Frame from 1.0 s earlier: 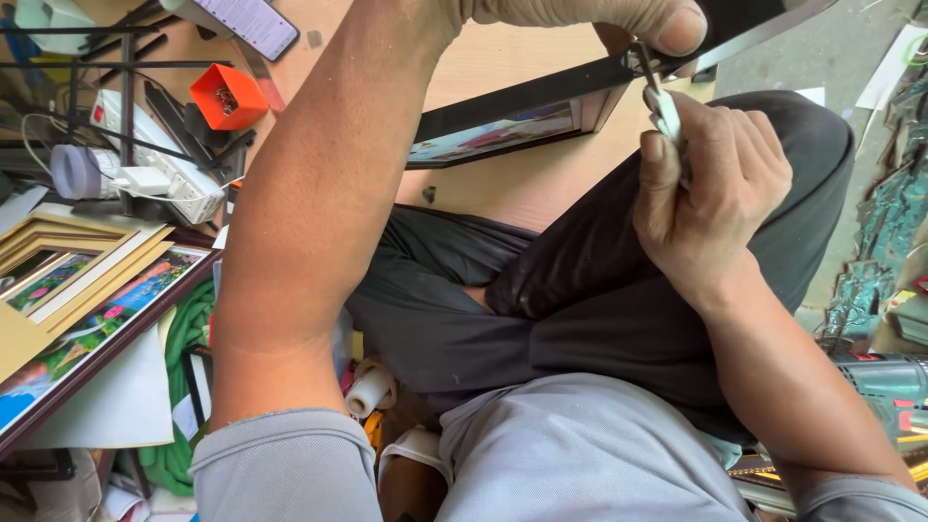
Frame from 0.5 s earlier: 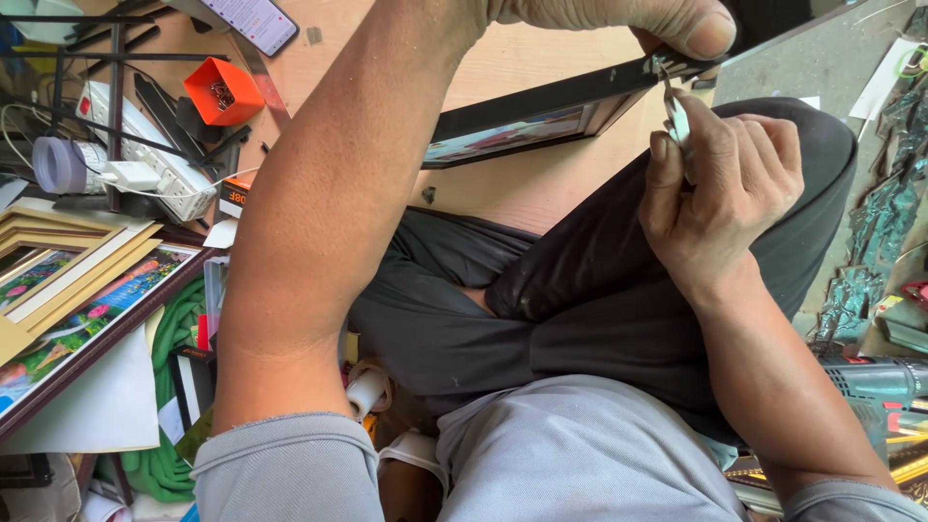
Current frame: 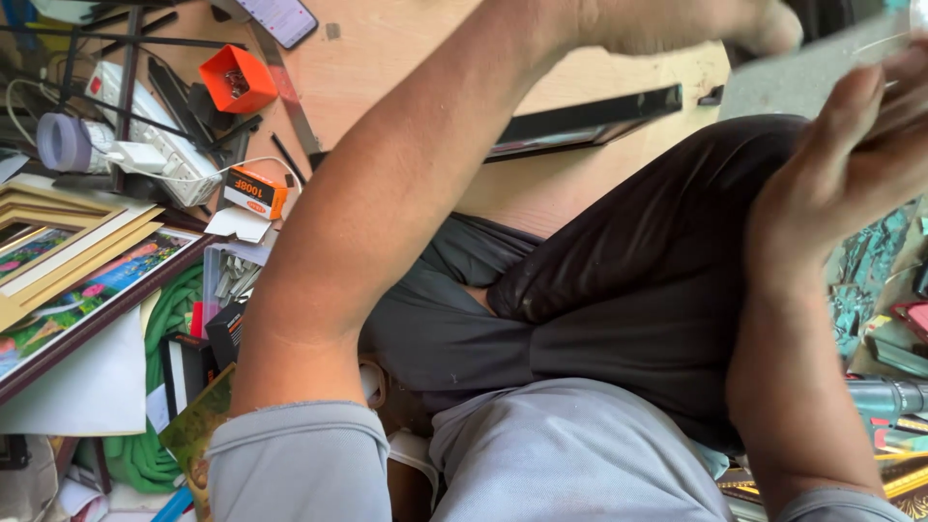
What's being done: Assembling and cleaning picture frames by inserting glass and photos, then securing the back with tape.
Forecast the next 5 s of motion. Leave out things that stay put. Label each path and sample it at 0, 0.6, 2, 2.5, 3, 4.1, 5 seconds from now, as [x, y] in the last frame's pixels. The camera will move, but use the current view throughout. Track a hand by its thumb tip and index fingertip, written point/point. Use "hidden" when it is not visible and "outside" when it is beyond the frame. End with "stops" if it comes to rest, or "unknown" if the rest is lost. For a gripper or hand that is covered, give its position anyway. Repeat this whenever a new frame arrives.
black picture frame: [573, 128] [609, 154] [559, 101] [467, 148] [302, 262] [125, 395] [684, 313]
mint-handled pliers: [873, 176] outside stops
grey cleaning rag: hidden outside [847, 457] outside [303, 317] outside [879, 293]
left hand: [776, 46]/[755, 48] [631, 104]/[687, 0] [431, 88]/[423, 26] [348, 108]/[345, 83] [351, 153]/[368, 123] [103, 375]/outside [474, 204]/[467, 171]
right hand: [846, 104]/[858, 73] outside [786, 428]/[786, 412] [761, 217]/[755, 174] [595, 145]/[599, 80] [603, 354]/[647, 321] [852, 253]/[879, 231]

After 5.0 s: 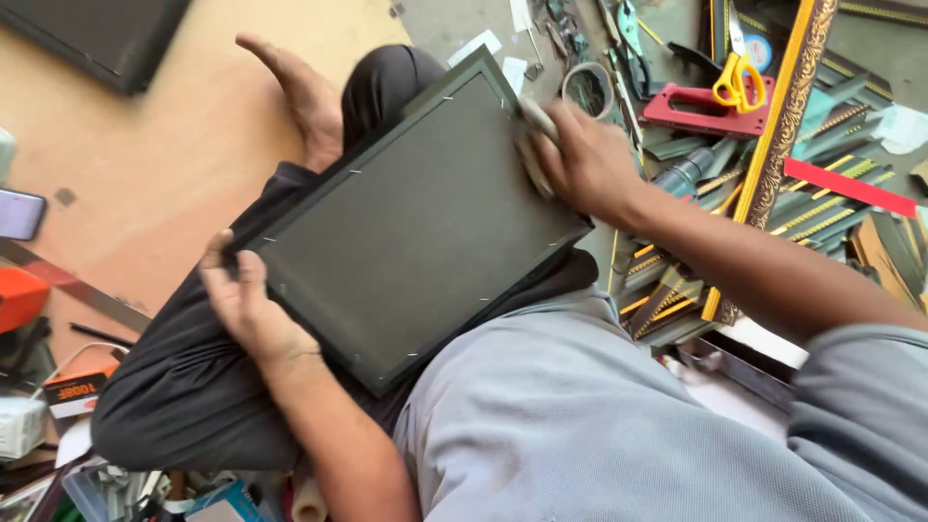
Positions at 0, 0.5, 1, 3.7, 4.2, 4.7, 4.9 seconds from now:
black picture frame: [413, 225] [407, 178] stops
grey cleaning rag: [536, 142] [619, 286] stops
ornate gold frame moulding: [776, 138] [776, 138] [788, 172] [890, 243] [791, 265] stops
left hand: [250, 253]/[230, 232] [199, 240]/[217, 227] [173, 228]/[167, 216] unknown
right hand: [539, 134]/[543, 111] [717, 125]/[731, 101] [798, 97]/[834, 83] [839, 199]/[843, 196] unknown

